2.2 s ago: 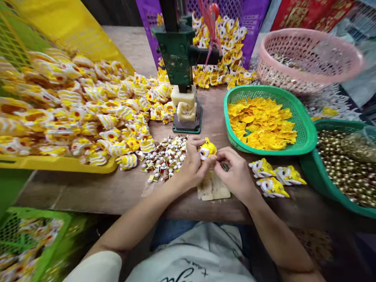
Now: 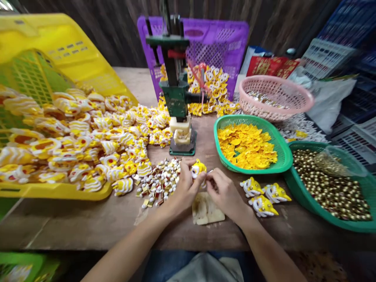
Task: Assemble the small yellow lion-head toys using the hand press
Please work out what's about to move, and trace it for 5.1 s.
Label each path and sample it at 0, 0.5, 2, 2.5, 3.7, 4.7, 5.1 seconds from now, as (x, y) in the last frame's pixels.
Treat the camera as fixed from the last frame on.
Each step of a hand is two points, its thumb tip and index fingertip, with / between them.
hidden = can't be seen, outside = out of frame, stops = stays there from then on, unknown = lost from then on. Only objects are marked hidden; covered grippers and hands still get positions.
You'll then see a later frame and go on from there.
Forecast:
left hand: (203, 172)/(197, 165) (196, 162)/(194, 161) (195, 160)/(194, 167) unknown
right hand: (209, 181)/(206, 187) (212, 175)/(210, 179) (205, 177)/(203, 176) (214, 173)/(212, 173) (205, 177)/(204, 179) (205, 178)/(207, 182) (203, 179)/(207, 180)

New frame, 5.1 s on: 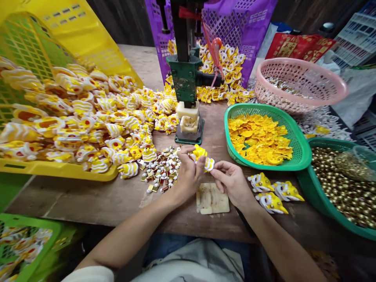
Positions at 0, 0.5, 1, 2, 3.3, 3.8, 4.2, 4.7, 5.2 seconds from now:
yellow lion-head toy: (202, 157) (205, 159) (202, 158) (202, 159) (199, 154) (210, 149) (200, 143) (191, 137) (190, 134)
left hand: (202, 156)/(194, 151) (205, 160)/(197, 154) (199, 152)/(194, 150) (200, 152)/(194, 151) (207, 158)/(196, 143) (204, 150)/(205, 140) (193, 138)/(197, 139) (185, 134)/(190, 134) (187, 131)/(195, 133)
right hand: (209, 170)/(213, 172) (213, 172)/(216, 174) (210, 170)/(211, 171) (213, 169)/(214, 172) (210, 173)/(209, 156) (209, 158)/(210, 149) (196, 152)/(202, 140) (191, 146)/(195, 132) (194, 142)/(187, 127)

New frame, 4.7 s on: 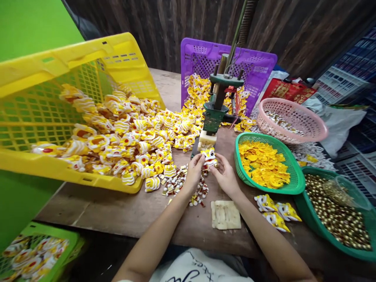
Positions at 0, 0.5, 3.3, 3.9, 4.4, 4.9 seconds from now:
yellow lion-head toy: (209, 157) (207, 154) (204, 148) (204, 146) (214, 158) (255, 188)
left hand: (207, 156)/(208, 155) (207, 152)/(210, 153) (252, 161)/(239, 163) (209, 151)/(200, 146) (211, 160)/(203, 161) (245, 191)/(244, 190)
right hand: (210, 166)/(213, 154) (211, 162)/(207, 149) (203, 181)/(209, 183) unknown

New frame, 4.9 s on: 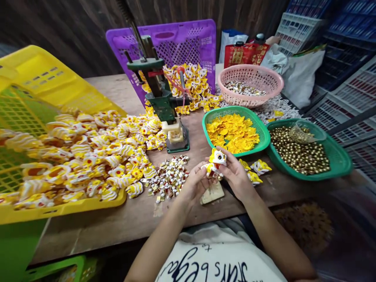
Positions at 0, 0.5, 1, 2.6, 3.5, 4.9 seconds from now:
yellow lion-head toy: (216, 161) (217, 160) (214, 165) (270, 184) stops
yellow-and-white striped toy body: (149, 172) (149, 172) (149, 172) hidden (205, 190) (202, 191)
left hand: (206, 166)/(212, 165) (209, 163)/(219, 167) (214, 162)/(215, 155) (157, 168)/(156, 165) (207, 194)/(206, 188) (211, 197)/(208, 201)
right hand: (220, 165)/(217, 148) (222, 162)/(218, 153) (218, 173)/(218, 156) unknown

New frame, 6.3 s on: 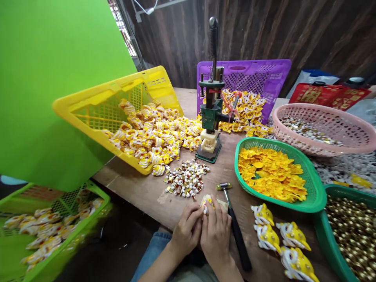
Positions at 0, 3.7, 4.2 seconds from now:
light blue plastic basket of toys: hidden (113, 230) (173, 207)
right hand: (207, 215)/(206, 199) (140, 248)/(150, 238) (217, 227)/(228, 220)

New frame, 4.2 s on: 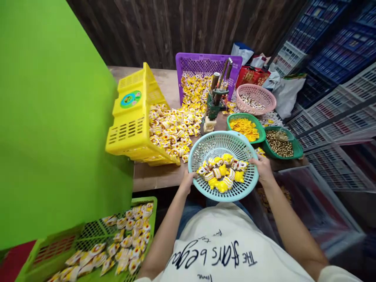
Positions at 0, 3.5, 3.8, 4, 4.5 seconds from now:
light blue plastic basket of toys: (223, 166) (242, 146) (224, 144) (215, 146) (212, 145)
left hand: (197, 175)/(199, 169) (197, 146)/(196, 139) (212, 163)/(196, 157) (222, 166)/(203, 157) (220, 163)/(203, 156)
right hand: (249, 159)/(248, 156) (258, 147)/(264, 151) (241, 152)/(246, 158) (232, 153)/(236, 160) (228, 157)/(232, 166)

